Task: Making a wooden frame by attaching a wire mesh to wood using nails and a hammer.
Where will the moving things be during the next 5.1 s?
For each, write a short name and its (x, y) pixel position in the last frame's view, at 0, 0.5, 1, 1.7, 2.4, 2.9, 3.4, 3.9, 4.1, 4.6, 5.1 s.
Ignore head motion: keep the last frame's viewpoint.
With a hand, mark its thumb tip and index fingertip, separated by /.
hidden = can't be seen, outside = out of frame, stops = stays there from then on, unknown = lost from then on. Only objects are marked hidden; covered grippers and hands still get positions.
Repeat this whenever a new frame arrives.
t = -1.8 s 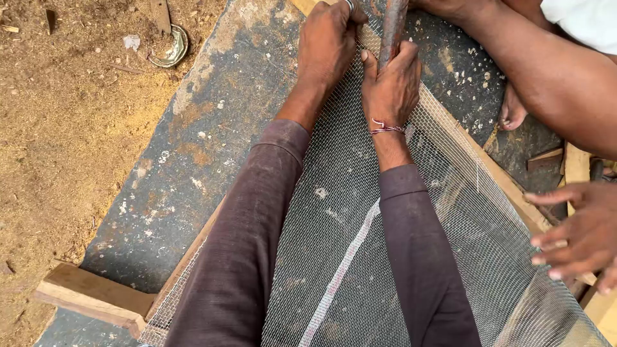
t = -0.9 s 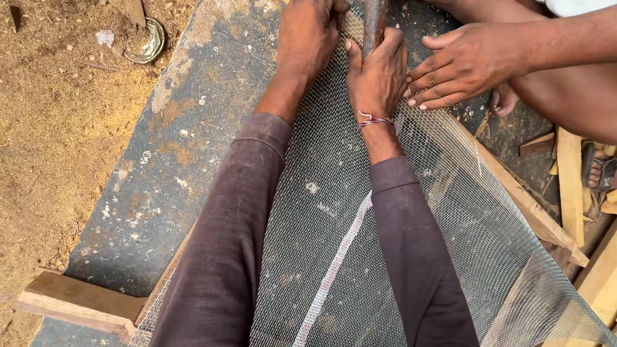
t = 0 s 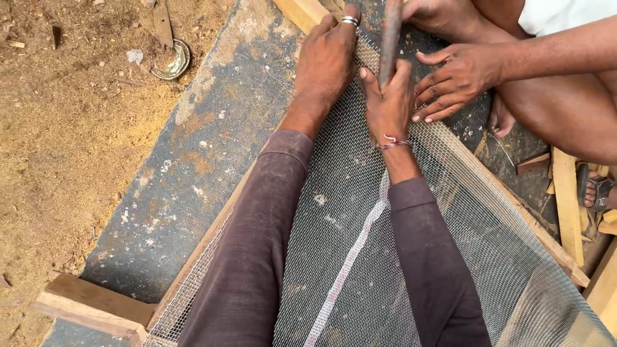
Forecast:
hammer with wooden handle: (390, 39) (394, 76) (385, 70) (391, 66) (383, 65) (413, 58) (411, 69) (382, 53) (394, 55) (393, 61) (384, 59)
left hand: (351, 52)/(354, 14) (348, 30)/outside (350, 32)/(344, 15) (339, 29)/outside (338, 31)/(330, 1) (329, 26)/outside (335, 22)/outside (331, 27)/outside (340, 20)/outside (339, 18)/outside (347, 13)/(331, 11)
right hand: (361, 70)/(390, 65) (373, 117)/(387, 107) (365, 110)/(378, 105) (369, 109)/(389, 94) (365, 105)/(373, 100) (379, 102)/(394, 93) (374, 115)/(403, 88) (370, 98)/(389, 86) (368, 103)/(390, 80) (370, 107)/(388, 95) (375, 104)/(393, 82)

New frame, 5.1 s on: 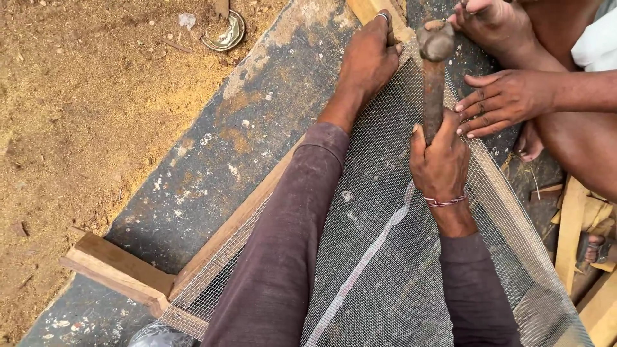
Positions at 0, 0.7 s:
hammer with wooden handle: (434, 89) (452, 95)

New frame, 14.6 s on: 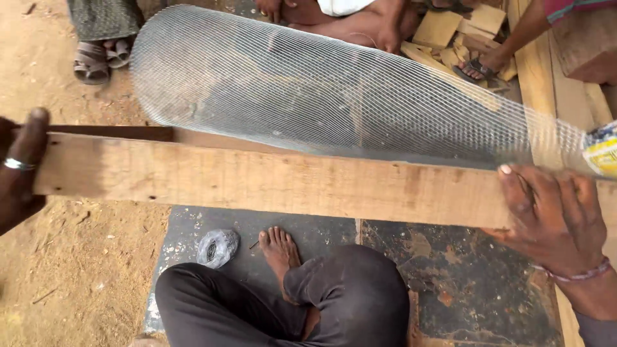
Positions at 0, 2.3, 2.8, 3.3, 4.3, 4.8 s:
wooden frame: (289, 178) (275, 214) (277, 202) (269, 184) (292, 172) (296, 155)
wire mesh sheet: (328, 92) (312, 136) (320, 129) (305, 125) (303, 128) (322, 121)
left hand: (61, 169)/(43, 122) (156, 261)/(144, 226) (180, 278)/(170, 239) (189, 241)/(179, 215) (209, 241)/(209, 228) (214, 247)/(214, 240)

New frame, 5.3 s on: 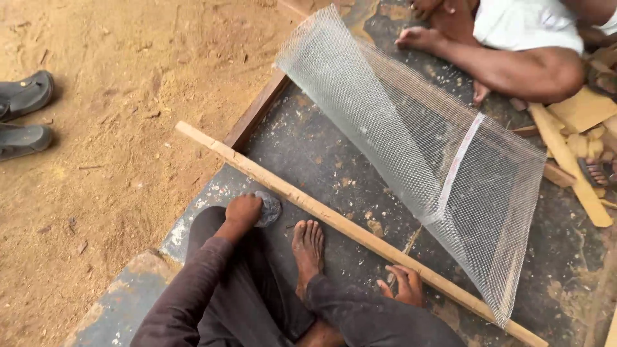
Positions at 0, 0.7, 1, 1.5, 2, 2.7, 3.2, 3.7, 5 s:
wire mesh sheet: (429, 149) (429, 149) (429, 149) (429, 149) (429, 149) (429, 149) (429, 149) (429, 149) (513, 170)
left hand: (256, 208)/(255, 207) (260, 209)/(259, 206) (258, 210)/(259, 206) (259, 212)/(258, 211) (257, 211)/(257, 211) (256, 199)/(254, 198) outside outside (443, 198)/(449, 195)
right hand: (379, 283)/(389, 266) (362, 274)/(369, 257) (362, 277)/(369, 260) (362, 276)/(369, 260) (362, 277)/(370, 261) (365, 278)/(374, 258) (368, 276)/(377, 256) (301, 218)/(310, 201) (484, 261)/(456, 251)

